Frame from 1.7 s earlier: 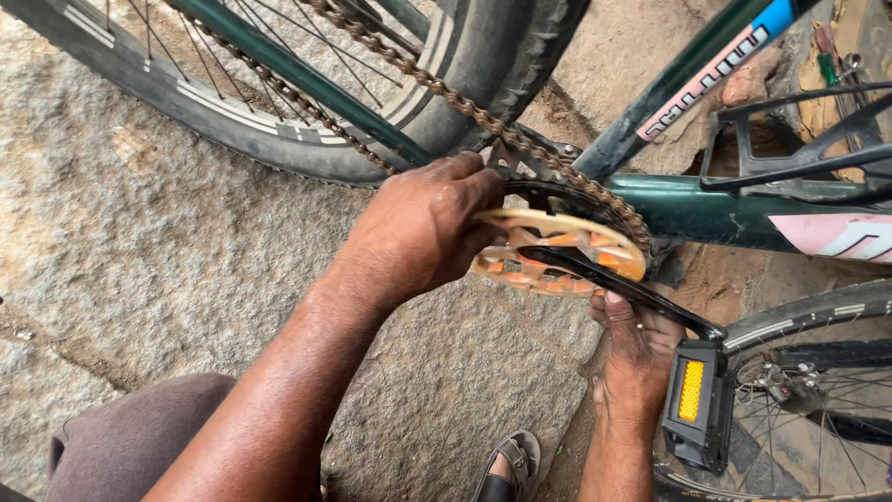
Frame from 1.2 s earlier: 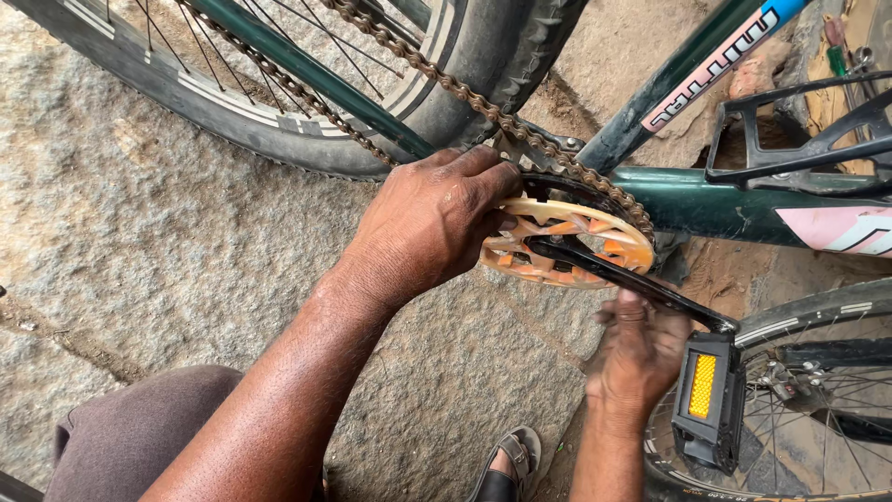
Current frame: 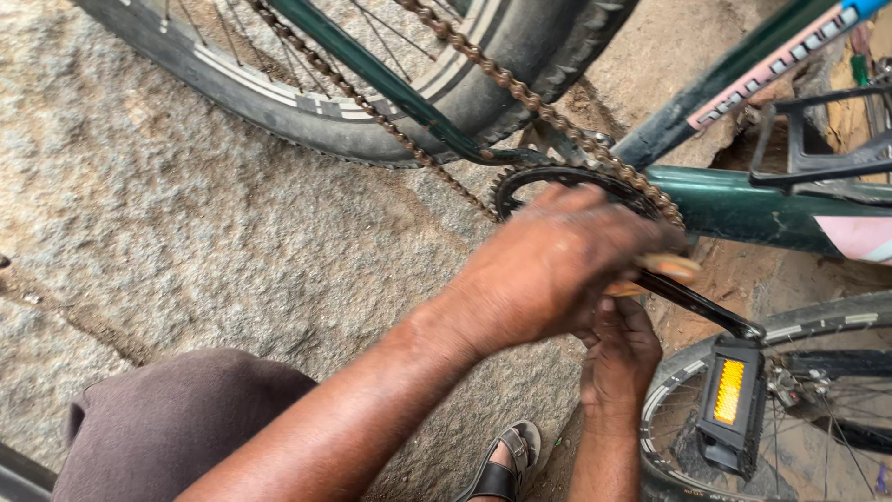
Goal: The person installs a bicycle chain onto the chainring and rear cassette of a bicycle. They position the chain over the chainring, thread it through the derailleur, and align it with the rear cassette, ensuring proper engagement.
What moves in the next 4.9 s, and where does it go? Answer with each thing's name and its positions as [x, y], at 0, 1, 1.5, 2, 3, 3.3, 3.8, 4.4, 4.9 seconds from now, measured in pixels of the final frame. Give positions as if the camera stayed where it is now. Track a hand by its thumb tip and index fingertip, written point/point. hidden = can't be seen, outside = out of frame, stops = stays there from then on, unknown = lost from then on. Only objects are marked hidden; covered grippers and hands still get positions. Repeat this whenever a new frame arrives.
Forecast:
orange plastic chainring guard: [644, 269] [597, 269] [588, 258] [592, 256] [613, 259] [608, 252] [604, 252] [580, 237] [606, 245]
left hand: [635, 282]/[686, 242] [603, 233]/[628, 192] [582, 227]/[607, 189] [590, 241]/[612, 215] [585, 240]/[688, 168] [588, 227]/[674, 153] [588, 221]/[669, 150] [575, 200]/[614, 148] [599, 223]/[642, 171]
right hand: [609, 303]/[606, 294] [613, 300]/[595, 305] [611, 303]/[613, 293] [616, 295]/[616, 283] [621, 288]/[641, 240] [602, 284]/[622, 238] [600, 287]/[623, 239] [587, 281]/[608, 250] [594, 283]/[619, 242]

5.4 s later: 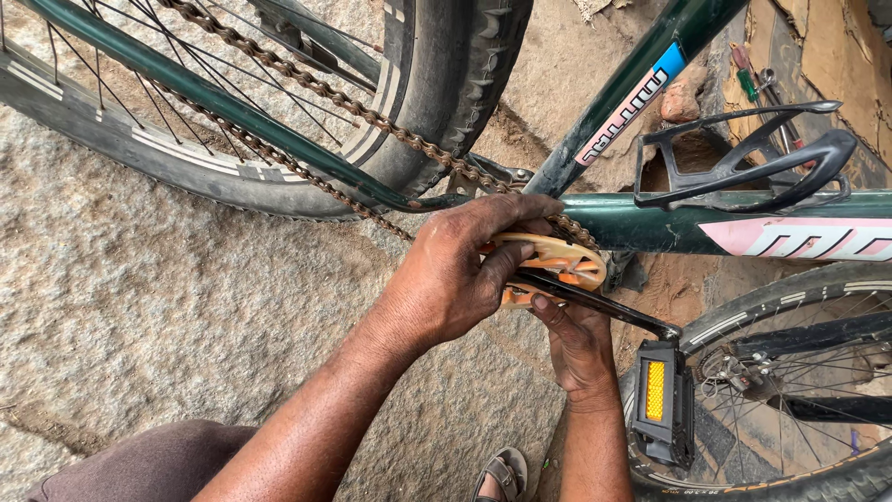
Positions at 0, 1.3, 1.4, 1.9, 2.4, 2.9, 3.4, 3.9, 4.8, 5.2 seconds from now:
orange plastic chainring guard: [541, 266] [541, 276] [544, 278] [527, 276] [504, 277] [552, 338] [557, 335] [520, 278] [516, 270] [519, 267]
left hand: [522, 250]/[551, 200] [518, 260]/[548, 214] [520, 259]/[549, 217] [491, 248]/[502, 222] [488, 263]/[490, 250] [558, 415]/[588, 365] [547, 412]/[578, 356] [507, 257]/[510, 232] [467, 232]/[486, 207] [452, 246]/[468, 210]
right hand: [537, 302]/[552, 264] [572, 310]/[576, 294] [574, 311]/[579, 295] [569, 313]/[582, 295] [568, 314]/[580, 295] [563, 324]/[577, 292] [567, 317]/[583, 284] [544, 314]/[545, 305] [515, 325]/[527, 303] [518, 318]/[527, 297]

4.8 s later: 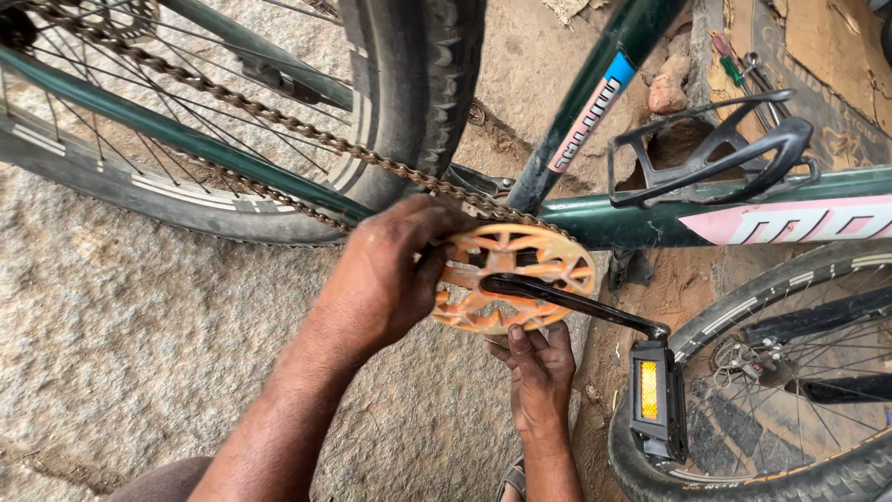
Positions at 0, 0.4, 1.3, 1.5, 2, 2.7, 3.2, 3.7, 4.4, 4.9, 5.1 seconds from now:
left hand: [454, 246]/[470, 220] [442, 261]/[454, 224] [442, 263]/[440, 227] [441, 255]/[437, 222] [447, 256]/[432, 203] [462, 250]/[456, 206] [458, 250]/[452, 205] stops
right hand: [517, 332]/[528, 309] [519, 324]/[527, 302] [520, 325]/[528, 316] [519, 322]/[529, 311] [518, 310]/[550, 310] [571, 313]/[570, 304] [567, 302]/[574, 298] [490, 306]/[496, 292] [491, 307]/[495, 297] [491, 303]/[505, 290] [480, 305]/[487, 301]

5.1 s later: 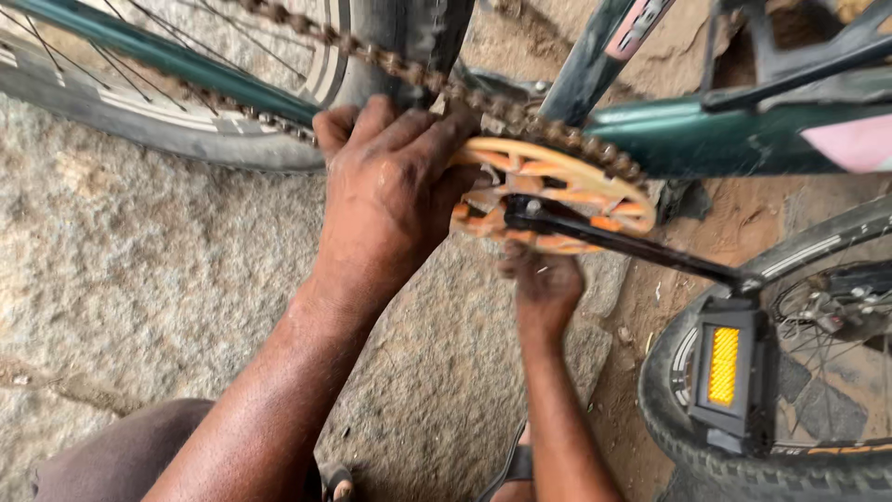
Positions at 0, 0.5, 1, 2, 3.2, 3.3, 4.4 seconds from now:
black crank arm with pedal: [676, 259] [676, 259] [676, 259] [676, 259] [705, 256] [717, 245] [647, 172]
left hand: [475, 175]/[469, 116] [473, 179]/[465, 118] [476, 174]/[466, 117] [471, 178]/[463, 118] [512, 180]/[447, 101] [506, 190]/[468, 116] [487, 173]/[480, 117]
right hand: [508, 238]/[518, 233] [472, 187]/[467, 175] [525, 239]/[511, 226] [463, 178]/[462, 148] [480, 212]/[483, 192] [488, 217]/[488, 200] [537, 233]/[550, 216]

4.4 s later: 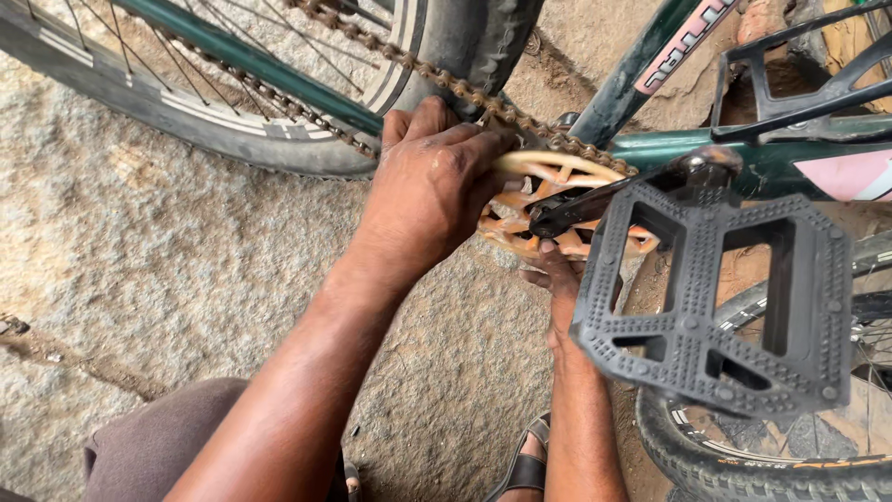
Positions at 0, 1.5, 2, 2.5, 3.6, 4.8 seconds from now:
black crank arm with pedal: [655, 195] [413, 168] [413, 167] [415, 183] [504, 234] [504, 234]
left hand: [515, 187]/[512, 139] [474, 221]/[470, 198] [480, 222]/[474, 200] [478, 203]/[473, 193] [473, 181]/[459, 165] [517, 190]/[513, 126]
right hand: [548, 248]/[561, 234] [525, 237]/[525, 218] [533, 241]/[547, 220] [544, 243]/[568, 225] [593, 267]/[609, 258] [623, 246]/[621, 219]

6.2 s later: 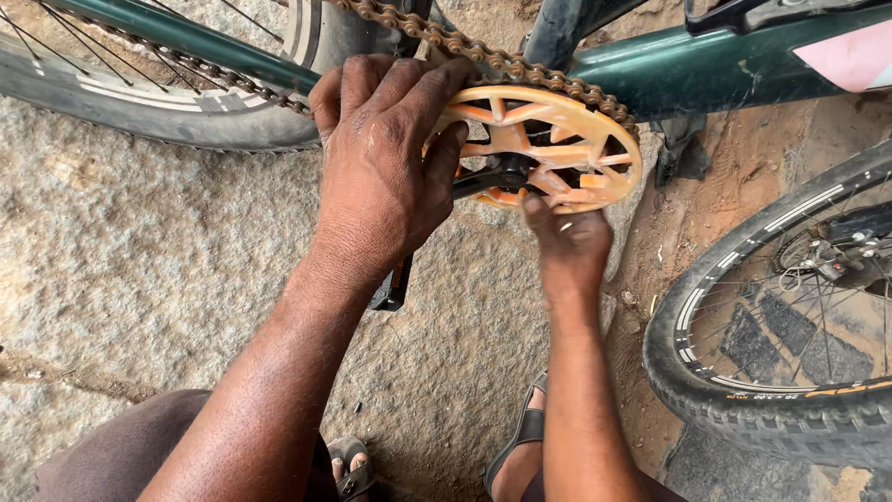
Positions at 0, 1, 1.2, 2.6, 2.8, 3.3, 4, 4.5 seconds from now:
left hand: [457, 134]/[462, 63] [454, 135]/[458, 61] [452, 133]/[456, 60] [476, 89]/[458, 76] [497, 107]/[462, 76] [508, 112]/[466, 78] [509, 131]/[472, 65] [508, 131]/[469, 63]
right hand: [538, 193]/[553, 176] [607, 177]/[601, 169] [593, 175]/[598, 153] [601, 152]/[629, 153] [591, 143]/[623, 149] [595, 144]/[629, 140] [625, 154]/[689, 130] [620, 172]/[619, 148]

